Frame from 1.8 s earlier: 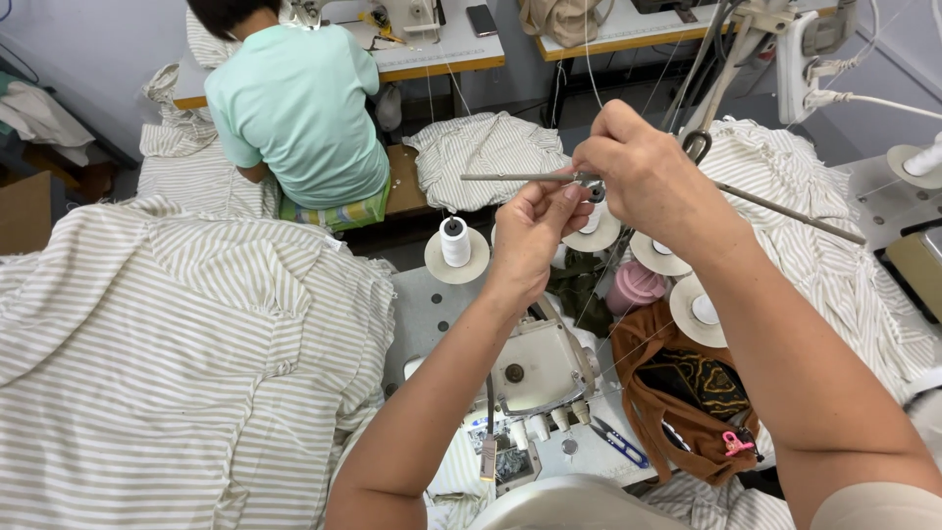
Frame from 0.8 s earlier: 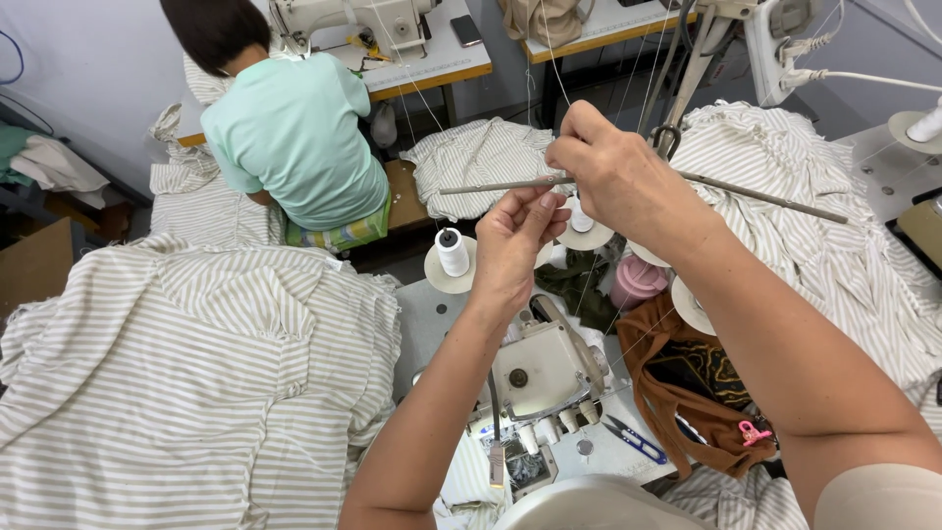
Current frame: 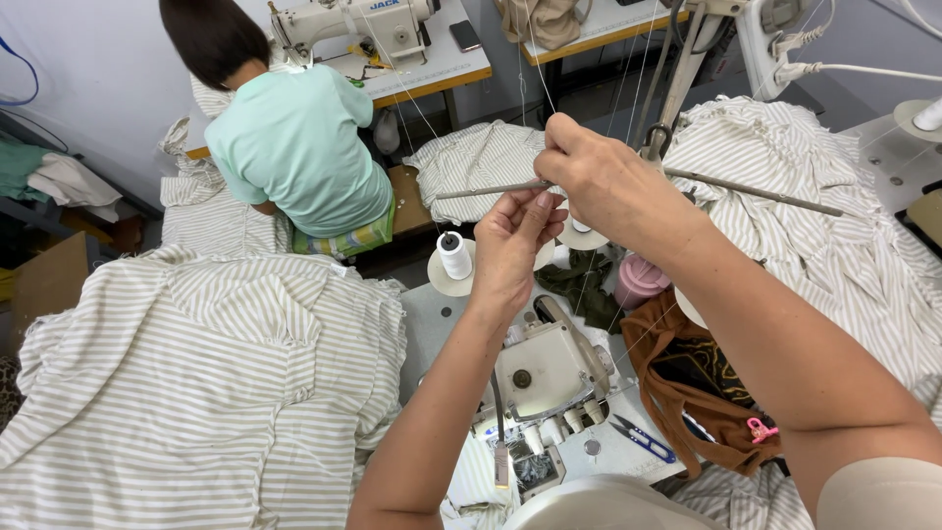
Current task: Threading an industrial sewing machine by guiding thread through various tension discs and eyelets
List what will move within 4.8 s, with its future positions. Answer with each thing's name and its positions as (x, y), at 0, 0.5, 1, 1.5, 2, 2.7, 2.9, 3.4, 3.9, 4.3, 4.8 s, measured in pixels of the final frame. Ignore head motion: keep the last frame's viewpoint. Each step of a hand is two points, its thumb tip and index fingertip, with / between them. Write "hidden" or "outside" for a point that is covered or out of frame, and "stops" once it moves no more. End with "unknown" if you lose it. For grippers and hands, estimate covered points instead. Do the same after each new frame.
white sewing thread: (546, 183) (553, 204) (564, 319) (558, 328) (590, 345) (585, 345) (577, 336) (541, 344) (571, 356) (572, 356) (553, 377)
left hand: (546, 193)/(549, 186) (560, 227)/(565, 232) (559, 327)/(564, 327) (517, 322)/(522, 316) (530, 338)/(524, 340) (540, 316)/(533, 304) (545, 326)/(537, 314) (528, 335)/(528, 328) (532, 365)/(537, 366) (516, 328)/(519, 337) (553, 363)/(557, 369)
right hand: (577, 159)/(563, 188) (583, 172)/(554, 190) (584, 307)/(570, 319) (599, 329)/(595, 342) (606, 333)/(602, 345) (606, 346)/(601, 352) (604, 347)/(596, 342) (560, 359)/(550, 361) (586, 361)/(581, 375) (585, 360)/(576, 369) (540, 396)/(530, 381)

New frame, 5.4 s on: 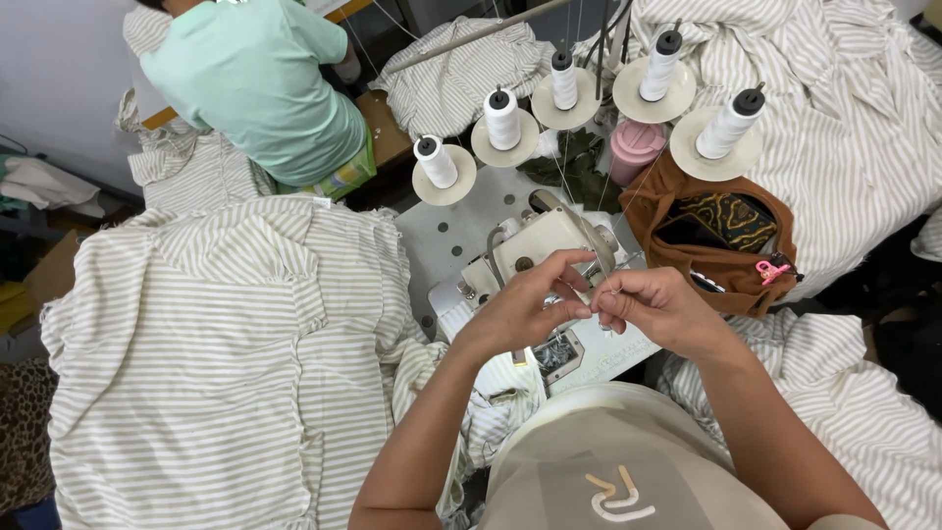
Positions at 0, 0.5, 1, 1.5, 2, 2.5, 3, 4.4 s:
white sewing thread: (592, 299) (604, 303) (587, 296) (596, 321) (586, 300) (610, 322) (627, 348) (623, 123)
left hand: (590, 315)/(590, 263) (597, 320)/(604, 267) (554, 268)/(572, 250) (591, 322)/(594, 331) (550, 292)/(565, 286) (587, 319)/(591, 326) (583, 316)/(590, 326) (549, 328)/(573, 323)
right hand: (601, 295)/(594, 315) (606, 298)/(600, 320) (594, 340)/(597, 359) (604, 325)/(599, 345) (619, 315)/(614, 336) (639, 329)/(633, 349) (671, 403)/(684, 422) (643, 107)/(636, 102)

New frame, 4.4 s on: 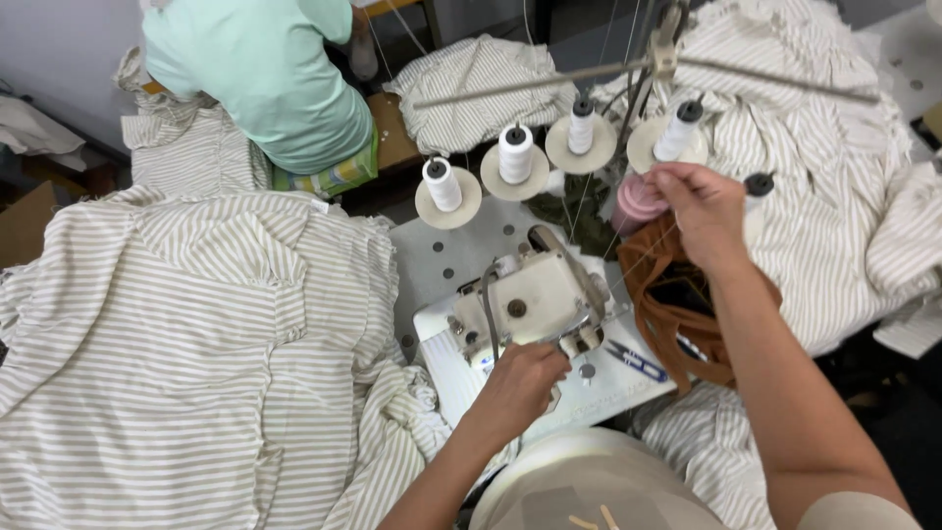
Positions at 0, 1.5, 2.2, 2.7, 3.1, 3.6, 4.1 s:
white sewing thread: (636, 191) outside outside (525, 67) (554, 126) (574, 188) (555, 253)
right hand: (657, 180)/(651, 174) outside unknown

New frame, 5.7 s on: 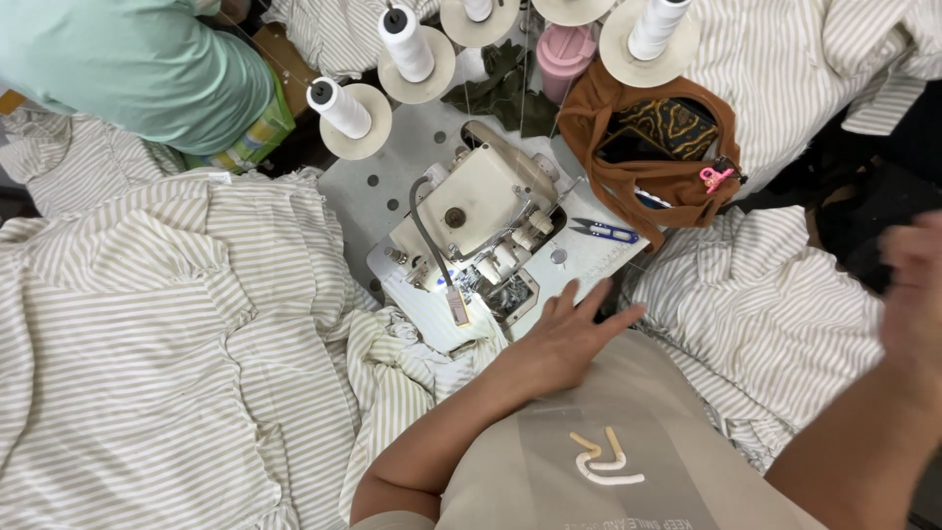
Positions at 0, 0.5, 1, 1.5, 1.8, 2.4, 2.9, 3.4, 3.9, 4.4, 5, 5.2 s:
white sewing thread: hidden (587, 192) (595, 248) (569, 253) (598, 255) (594, 191) (527, 89) (376, 138) (357, 120) outside outside outside
left hand: (569, 347)/(637, 302) (558, 350)/(572, 311) (558, 332)/(566, 302) (558, 331)/(562, 307) (562, 329)/(565, 309) (548, 336)/(559, 299) (386, 244)/(397, 232) (359, 279)/(364, 269) (321, 179)/(326, 167) (313, 84)/(315, 72) outside outside
right hand: (918, 207)/(887, 205) (630, 176)/(626, 171) (597, 249)/(604, 244) (577, 239)/(577, 241) (603, 255)/(599, 253) (614, 197)/(608, 197) (539, 75)/(534, 75) (401, 65)/(422, 51) (389, 46)/(400, 54) outside outside outside

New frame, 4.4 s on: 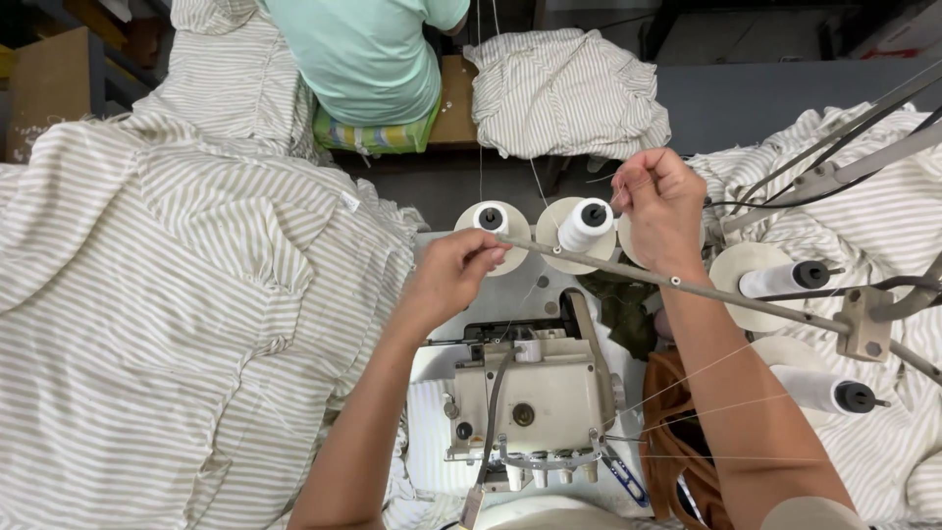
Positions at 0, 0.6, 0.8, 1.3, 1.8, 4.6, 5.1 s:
white sewing thread: (601, 180) (613, 159) (630, 146) (641, 97) (637, 54) (599, 120) (607, 99)
left hand: (503, 253)/(512, 245) (593, 178)/(587, 150) (617, 160)/(631, 138) (639, 106)/(638, 87) (628, 44)/(638, 36) (587, 91)/(594, 80) (597, 81)/(606, 70)
right hand: (628, 160)/(622, 176) (662, 141)/(649, 134) (656, 136)/(656, 81) (650, 106)/(643, 75) (629, 81)/(632, 53) (689, 117)/(691, 120) unknown

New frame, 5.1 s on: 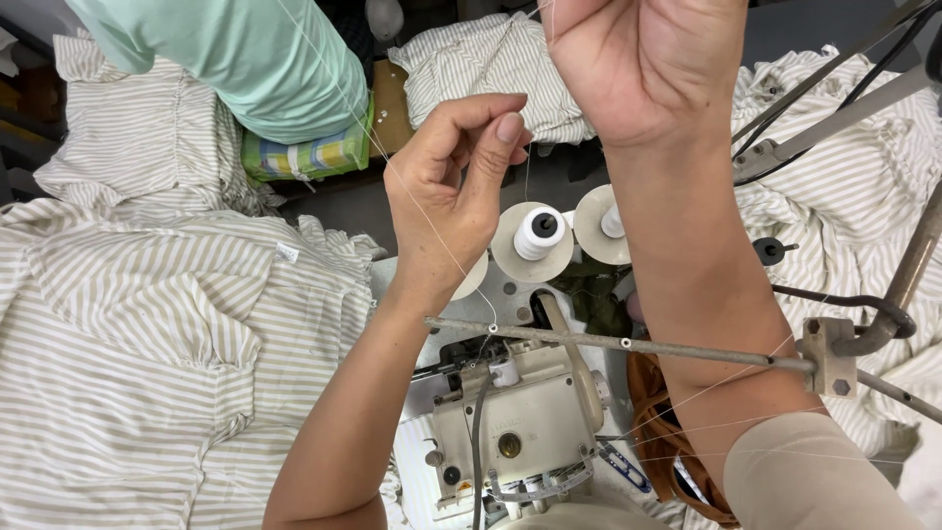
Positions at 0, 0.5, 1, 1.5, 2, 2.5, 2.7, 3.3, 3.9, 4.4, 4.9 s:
white sewing thread: (528, 140) (571, 13) outside outside outside outside outside outside (658, 107) (661, 106) (662, 131)
left hand: (512, 123)/(521, 106) (551, 45)/(560, 21) outside outside outside outside outside outside (500, 194)/(519, 216) (486, 237)/(506, 257) (475, 248)/(493, 265)

